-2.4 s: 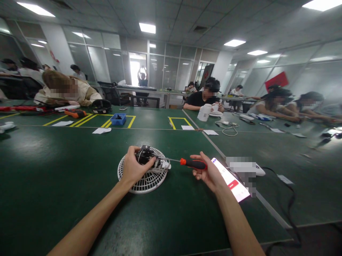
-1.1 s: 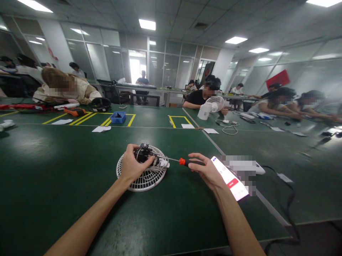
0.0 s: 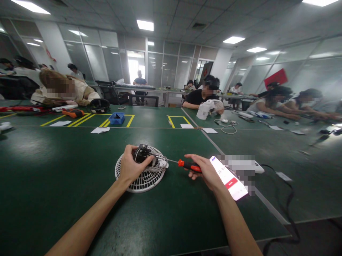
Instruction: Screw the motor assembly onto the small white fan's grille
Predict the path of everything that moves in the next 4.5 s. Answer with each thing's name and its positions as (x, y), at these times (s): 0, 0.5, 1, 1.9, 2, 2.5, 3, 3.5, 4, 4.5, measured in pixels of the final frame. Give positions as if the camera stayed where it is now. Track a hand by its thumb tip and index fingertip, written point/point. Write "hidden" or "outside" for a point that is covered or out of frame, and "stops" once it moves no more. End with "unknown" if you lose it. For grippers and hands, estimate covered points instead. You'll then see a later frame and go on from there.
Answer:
right hand: (189, 156)/(184, 156) (187, 163)/(187, 155) (188, 157)/(184, 162) (188, 156)/(184, 162) (187, 158)/(184, 161) (187, 164)/(189, 158) (189, 157)/(185, 161) (189, 162)/(191, 156) (190, 156)/(188, 157) (189, 154)/(188, 159)

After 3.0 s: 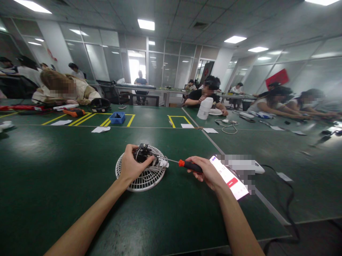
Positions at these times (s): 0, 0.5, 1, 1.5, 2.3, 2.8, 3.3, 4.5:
red and black screwdriver: (184, 164) (185, 160) (185, 161) (184, 162) (184, 162) (185, 158) (185, 157) (201, 170)
right hand: (189, 157)/(186, 161) (190, 162)/(191, 156) (191, 156)/(189, 157) (190, 154)/(188, 159) (189, 154)/(188, 159) (191, 159)/(197, 154) (191, 159)/(198, 150) (197, 149)/(196, 152)

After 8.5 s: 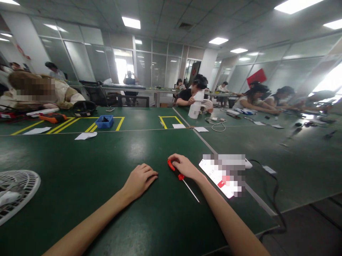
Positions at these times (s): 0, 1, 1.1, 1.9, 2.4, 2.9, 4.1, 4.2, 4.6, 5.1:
white fan grille with motor assembly: (10, 195) (10, 195) (10, 195) (10, 195) hidden hidden (140, 156) stops
red and black screwdriver: (179, 175) (183, 166) (184, 166) (185, 170) stops
left hand: (156, 177)/(157, 176) (161, 174)/(164, 169) (160, 174)/(163, 168) unknown
right hand: (174, 163)/(167, 161) (178, 165)/(176, 157) (178, 164)/(177, 157) (158, 182)/(156, 166) (154, 187)/(153, 170) (155, 187)/(155, 169) (159, 180)/(155, 181) (158, 181)/(156, 180) (154, 184)/(151, 183) (153, 184)/(150, 183)

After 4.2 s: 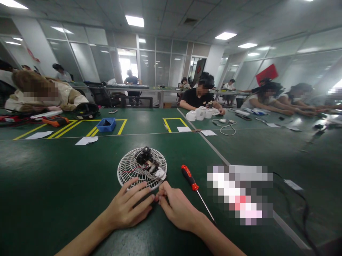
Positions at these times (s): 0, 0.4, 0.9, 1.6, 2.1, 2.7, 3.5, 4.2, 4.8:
red and black screwdriver: (193, 185) (193, 185) (193, 185) (193, 185) (193, 185) (190, 179) (183, 193) (177, 183) (178, 179)
left hand: (148, 202)/(153, 197) (147, 203)/(152, 201) (146, 201)/(150, 198) (137, 193)/(143, 193) (136, 195)/(140, 200) (137, 193)/(141, 195) (139, 191)/(140, 194) stops
right hand: (162, 198)/(159, 198) (157, 201)/(154, 201) (156, 202)/(153, 201) (159, 207)/(154, 207) (162, 199)/(159, 201) (185, 174)/(187, 163) (177, 183)/(177, 167) (182, 172)/(186, 171) (184, 169)/(188, 171)

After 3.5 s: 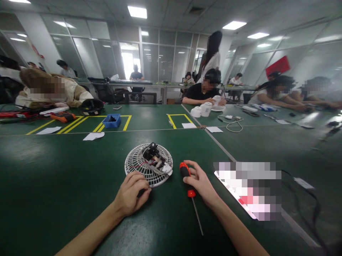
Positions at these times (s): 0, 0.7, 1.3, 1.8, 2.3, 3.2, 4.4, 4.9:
red and black screwdriver: (190, 189) (185, 178) (185, 175) (185, 175) (185, 174) (168, 171) (160, 188) (158, 188)
left hand: (147, 186)/(148, 188) (146, 185)/(149, 187) (148, 186)/(150, 188) (149, 185)/(151, 187) (149, 186)/(151, 186) (130, 176)/(132, 173) (124, 171)/(127, 175) (125, 169)/(127, 174)
right hand: (184, 179)/(184, 163) (190, 168)/(193, 167) (192, 166)/(195, 167) (192, 166)/(196, 166) (192, 168)/(197, 164) (192, 168)/(179, 173) (182, 198)/(169, 186) (182, 201)/(165, 191)

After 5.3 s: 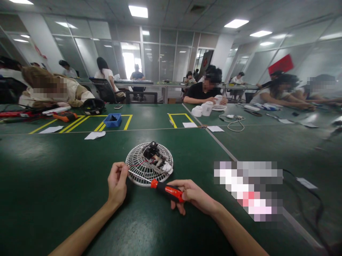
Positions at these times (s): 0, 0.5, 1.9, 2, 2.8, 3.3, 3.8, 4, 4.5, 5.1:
white fan grille with motor assembly: (150, 164) (150, 164) (150, 164) (150, 164) (150, 164) (150, 164) (148, 169) (146, 174) (144, 177) (144, 178)
red and black screwdriver: (157, 185) (166, 176) (184, 169) (184, 170) (183, 173) (191, 170) (190, 176) (190, 178) stops
left hand: (127, 165)/(127, 169) (136, 156)/(133, 161) (164, 144)/(161, 145) (163, 145)/(161, 146) (159, 149)/(159, 150) (152, 151)/(149, 143) (151, 160)/(145, 149) (149, 165)/(142, 154) (150, 168)/(141, 156) (150, 169)/(140, 157)
right hand: (181, 199)/(164, 188) (177, 180)/(171, 180) (187, 171)/(186, 173) (184, 175)/(184, 172) (184, 172)/(182, 172) (188, 172)/(189, 172) (187, 179)/(189, 180) (187, 182)/(190, 182) (187, 184)/(189, 184) (188, 185)/(190, 184)

